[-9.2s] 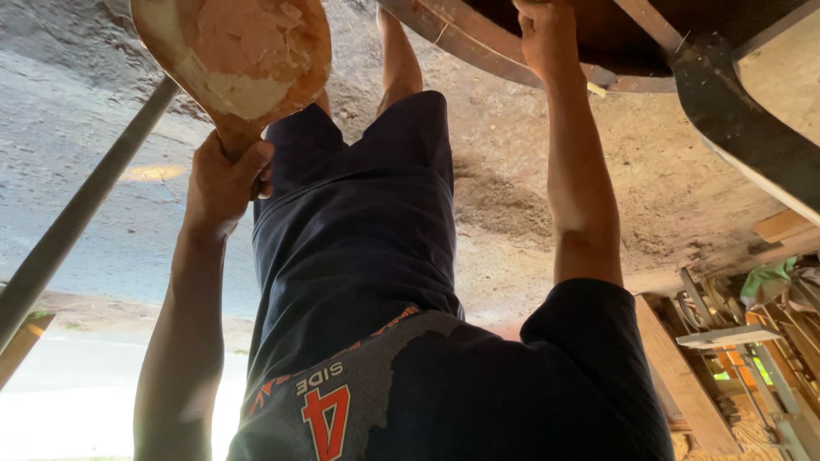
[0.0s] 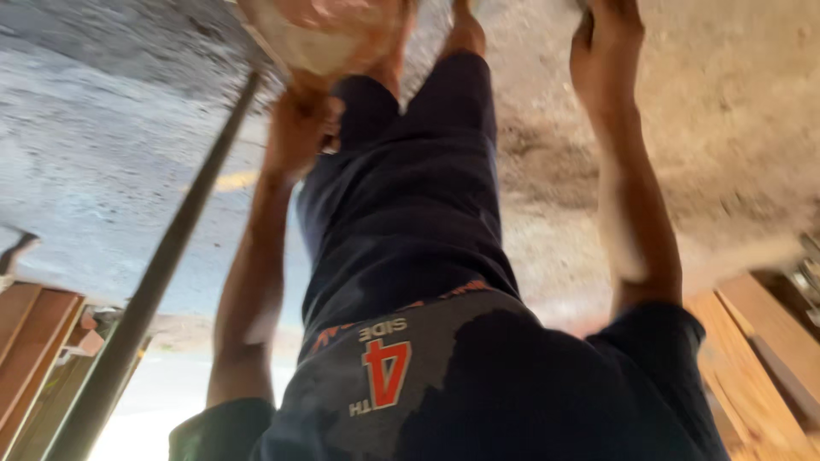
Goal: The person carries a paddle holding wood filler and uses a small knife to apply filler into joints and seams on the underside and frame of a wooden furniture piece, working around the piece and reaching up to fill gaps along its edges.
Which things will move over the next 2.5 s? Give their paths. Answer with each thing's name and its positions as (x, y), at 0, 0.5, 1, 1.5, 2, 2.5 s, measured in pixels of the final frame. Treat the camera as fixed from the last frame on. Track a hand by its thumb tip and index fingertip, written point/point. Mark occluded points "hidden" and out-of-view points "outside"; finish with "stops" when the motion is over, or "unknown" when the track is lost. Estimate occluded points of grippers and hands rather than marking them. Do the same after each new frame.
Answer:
wooden paddle with pink filler: (327, 28) outside outside outside outside outside
small putty knife: (580, 5) outside outside outside outside hidden
left hand: (341, 97)/(332, 104) (404, 43)/(404, 35) outside/(451, 5) outside outside outside
right hand: (579, 15)/outside (553, 6)/outside outside outside outside outside

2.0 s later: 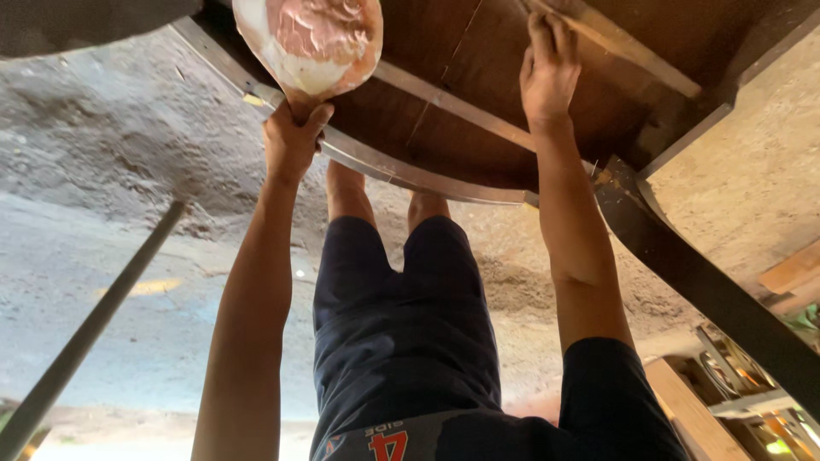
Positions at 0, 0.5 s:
wooden paddle with pink filler: (309, 40) (321, 58)

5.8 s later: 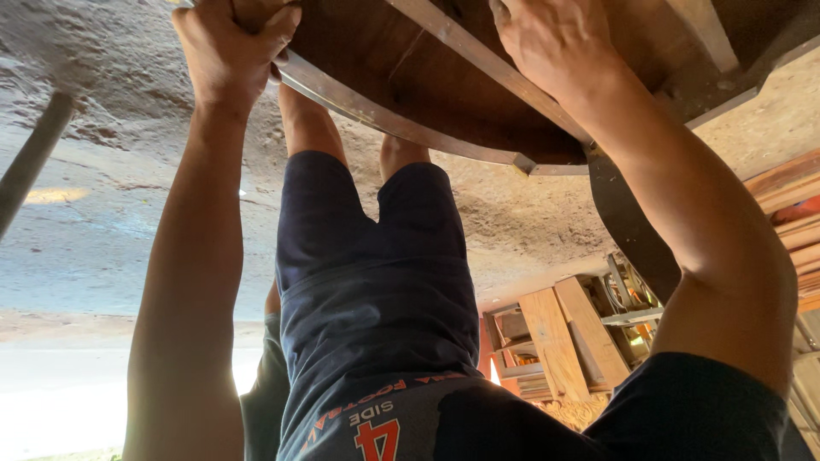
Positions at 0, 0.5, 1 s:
wooden paddle with pink filler: (258, 10) (253, 19) outside

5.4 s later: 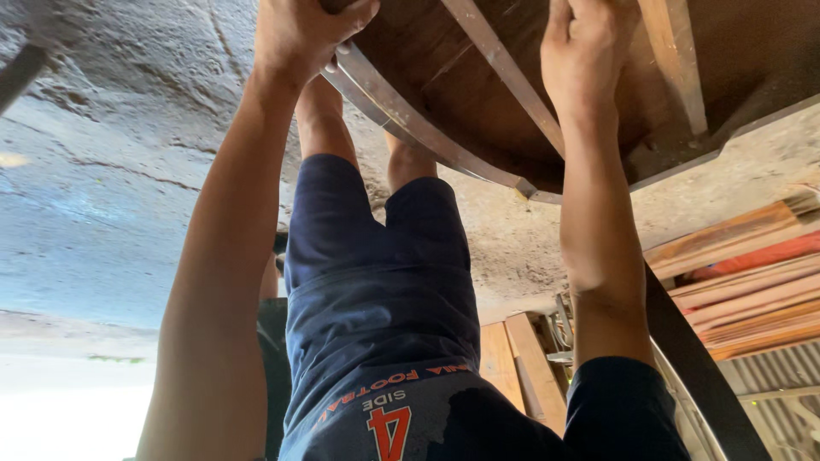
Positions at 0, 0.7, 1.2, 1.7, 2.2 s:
left hand: (370, 4)/(350, 20) (363, 7)/(348, 4) (358, 5)/(345, 10) (360, 2)/(345, 10) (353, 0)/(341, 10)

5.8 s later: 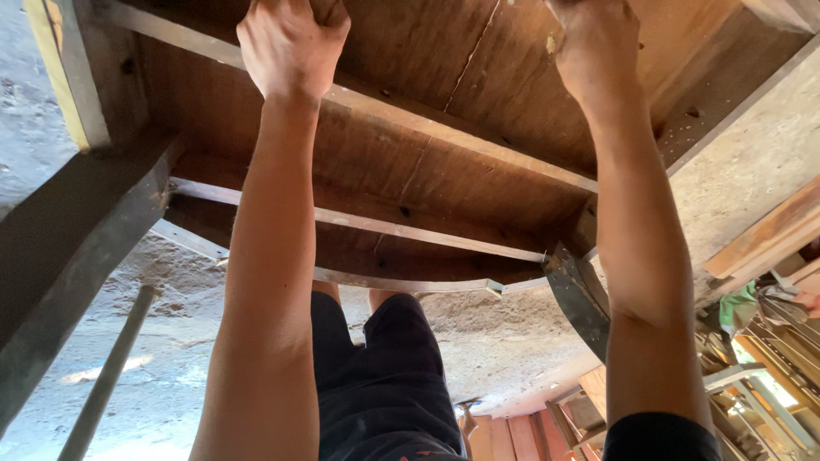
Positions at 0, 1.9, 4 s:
wooden paddle with pink filler: (323, 8) outside hidden
left hand: (304, 4)/(306, 30) outside unknown
right hand: (583, 20)/outside outside (511, 129)/(494, 119)

